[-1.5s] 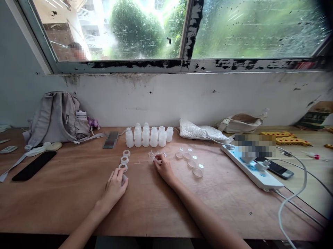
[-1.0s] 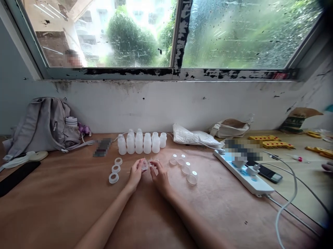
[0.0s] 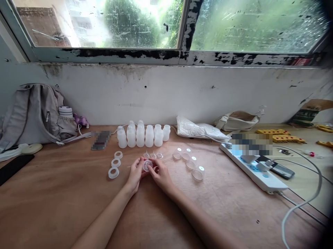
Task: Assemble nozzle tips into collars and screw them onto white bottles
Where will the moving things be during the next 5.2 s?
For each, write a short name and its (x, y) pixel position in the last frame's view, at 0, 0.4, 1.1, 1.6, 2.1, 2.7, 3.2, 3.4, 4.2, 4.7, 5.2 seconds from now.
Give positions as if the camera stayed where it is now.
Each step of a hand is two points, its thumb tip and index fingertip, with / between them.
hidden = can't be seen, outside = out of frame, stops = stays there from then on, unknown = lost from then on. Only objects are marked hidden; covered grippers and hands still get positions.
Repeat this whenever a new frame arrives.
left hand: (143, 158)/(147, 160) (149, 162)/(149, 160) (148, 164)/(146, 165) (149, 166)/(147, 166) (150, 166)/(148, 162) (149, 168)/(151, 163) (148, 169)/(151, 164) (148, 170)/(150, 164) (148, 169)/(149, 165) stops
right hand: (149, 166)/(148, 160) (152, 162)/(153, 160) (150, 165)/(150, 166) (150, 165)/(151, 166) (151, 167)/(149, 163) (152, 167)/(150, 163) (153, 168)/(150, 164) (153, 169)/(150, 164) (153, 169)/(150, 164) (152, 165)/(149, 165) (151, 166)/(151, 169)

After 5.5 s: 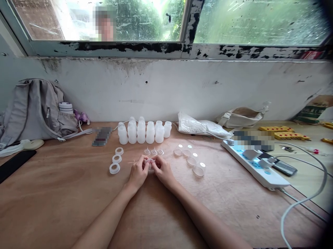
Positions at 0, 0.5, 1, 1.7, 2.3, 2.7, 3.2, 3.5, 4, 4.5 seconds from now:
white screw collar: (149, 164) (146, 160) (145, 161) (140, 159) (139, 157) (139, 157) (139, 157) (138, 157) (141, 157) (135, 156)
clear nozzle tip: (150, 163) (150, 160) (149, 161) (141, 158) (140, 156) (140, 155) (140, 155) (140, 156) (137, 154) (132, 155)
white plastic bottle: hidden hidden hidden hidden hidden hidden (153, 110) (164, 129) (154, 161) (149, 162)
left hand: (149, 161)/(150, 162) (143, 155)/(149, 155) (151, 161)/(150, 161) (143, 158)/(142, 155) (141, 156)/(141, 154) (141, 155)/(141, 154) (140, 155)/(140, 153) (140, 155)/(139, 153) (138, 153)/(141, 153) (132, 152)/(137, 153)
right hand: (151, 161)/(150, 162) (152, 159)/(152, 159) (153, 157)/(152, 162) (158, 127)/(157, 128) (147, 122)/(152, 119) (146, 125)/(153, 121) (157, 103)/(162, 105) (169, 125)/(171, 123) (152, 167)/(155, 153) (150, 170)/(152, 157)

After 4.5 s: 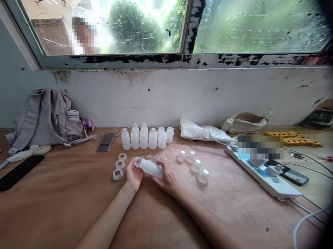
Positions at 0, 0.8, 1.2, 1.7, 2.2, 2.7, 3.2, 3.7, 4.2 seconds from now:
left hand: (135, 158)/(140, 159) (142, 159)/(143, 154) (141, 159)/(144, 156) (139, 160)/(143, 158) (145, 162)/(142, 159) (144, 160)/(145, 158) stops
right hand: (153, 176)/(155, 163) (155, 174)/(157, 164) (155, 175)/(157, 165) (154, 175)/(155, 165) (157, 165)/(150, 168) (155, 175)/(156, 167) (156, 172)/(159, 164) stops

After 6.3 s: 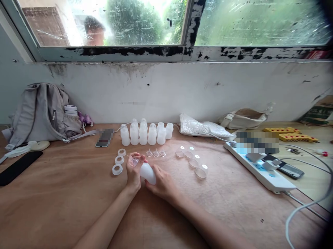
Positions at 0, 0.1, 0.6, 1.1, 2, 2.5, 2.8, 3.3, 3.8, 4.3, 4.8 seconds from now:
white screw collar: (138, 164) (138, 164) (139, 162) (139, 166) (147, 149) (146, 147) (148, 149) (153, 151) (162, 161) (162, 165) (165, 161)
clear nozzle tip: (134, 161) (134, 161) (136, 158) (140, 152) (146, 143) (146, 142) (148, 144) (156, 147) (167, 160) (166, 165) (169, 161)
white plastic bottle: (148, 174) (147, 175) (148, 171) (147, 176) (149, 163) (145, 162) (146, 163) (147, 161) (150, 165) (150, 167) (151, 161)
clear dome cap: (201, 172) (201, 172) (201, 172) (201, 172) (201, 172) (199, 172) (175, 160) (170, 155) (169, 160) (167, 165) (170, 161)
left hand: (145, 157)/(139, 156) (145, 158)/(139, 155) (144, 155)/(140, 152) (144, 159)/(140, 157) (150, 158)/(150, 154) (145, 155)/(147, 155) (143, 154)/(148, 154) (149, 158)/(146, 155) (147, 157)/(148, 160) (141, 154)/(147, 161) (147, 158)/(147, 155)
right hand: (149, 181)/(148, 170) (147, 185)/(147, 174) (149, 181)/(148, 172) (146, 189)/(145, 181) (167, 154)/(164, 158) (197, 167)/(197, 165) (177, 155)/(176, 154) (174, 149)/(174, 152) unknown

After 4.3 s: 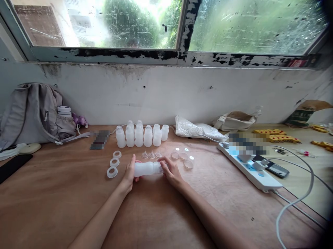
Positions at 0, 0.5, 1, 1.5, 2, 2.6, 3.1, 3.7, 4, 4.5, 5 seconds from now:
white screw collar: (157, 167) (160, 163) (160, 165) (160, 167) (160, 172) (158, 175) (155, 175) (158, 160) (163, 130) (153, 116) (151, 120)
white plastic bottle: (145, 169) (146, 163) (146, 164) (148, 166) (146, 172) (143, 177) (140, 176) (145, 164) (151, 129) (148, 121) (148, 127)
clear dome cap: (162, 167) (164, 163) (164, 165) (164, 167) (163, 172) (162, 174) (158, 175) (162, 160) (168, 129) (155, 114) (152, 118)
left hand: (136, 156)/(142, 163) (143, 160)/(142, 157) (143, 162)/(142, 158) (146, 164)/(143, 160) (144, 167)/(142, 166) (138, 173)/(138, 172) (135, 169)/(136, 168) (140, 161)/(139, 159) (135, 156)/(132, 150) (137, 160)/(142, 160) (137, 160)/(141, 159)
right hand: (161, 161)/(160, 165) (162, 158)/(159, 162) (164, 156)/(165, 172) (163, 157)/(165, 169) (164, 161)/(165, 173) (163, 164)/(164, 176) (159, 165)/(159, 175) (162, 154)/(160, 160) (166, 131)/(167, 125) (152, 116)/(154, 112) (145, 123)/(148, 120)

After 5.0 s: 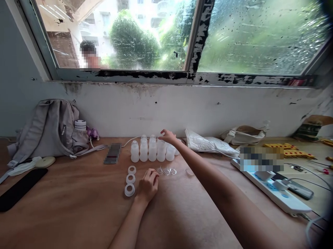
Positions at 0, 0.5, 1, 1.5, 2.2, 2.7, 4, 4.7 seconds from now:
white screw collar: (130, 190) (130, 190) (140, 186) (150, 181) (164, 177) (164, 182) (164, 182) (166, 184)
clear nozzle tip: (173, 172) (173, 172) (173, 171) (177, 172) (170, 179) (167, 180) (165, 181) (166, 183)
left hand: (155, 178)/(160, 177) (153, 178)/(159, 177) (143, 184)/(144, 178) (154, 186)/(150, 175) (169, 183)/(166, 173) (168, 186)/(168, 175) (164, 184)/(164, 181) (166, 180)/(164, 182)
right hand: (159, 137)/(161, 135) (168, 136)/(167, 136) (175, 173)/(173, 169) (179, 177)/(176, 169) (175, 186)/(169, 173) (169, 181)/(169, 177) (168, 185)/(166, 182) (169, 179)/(167, 183)

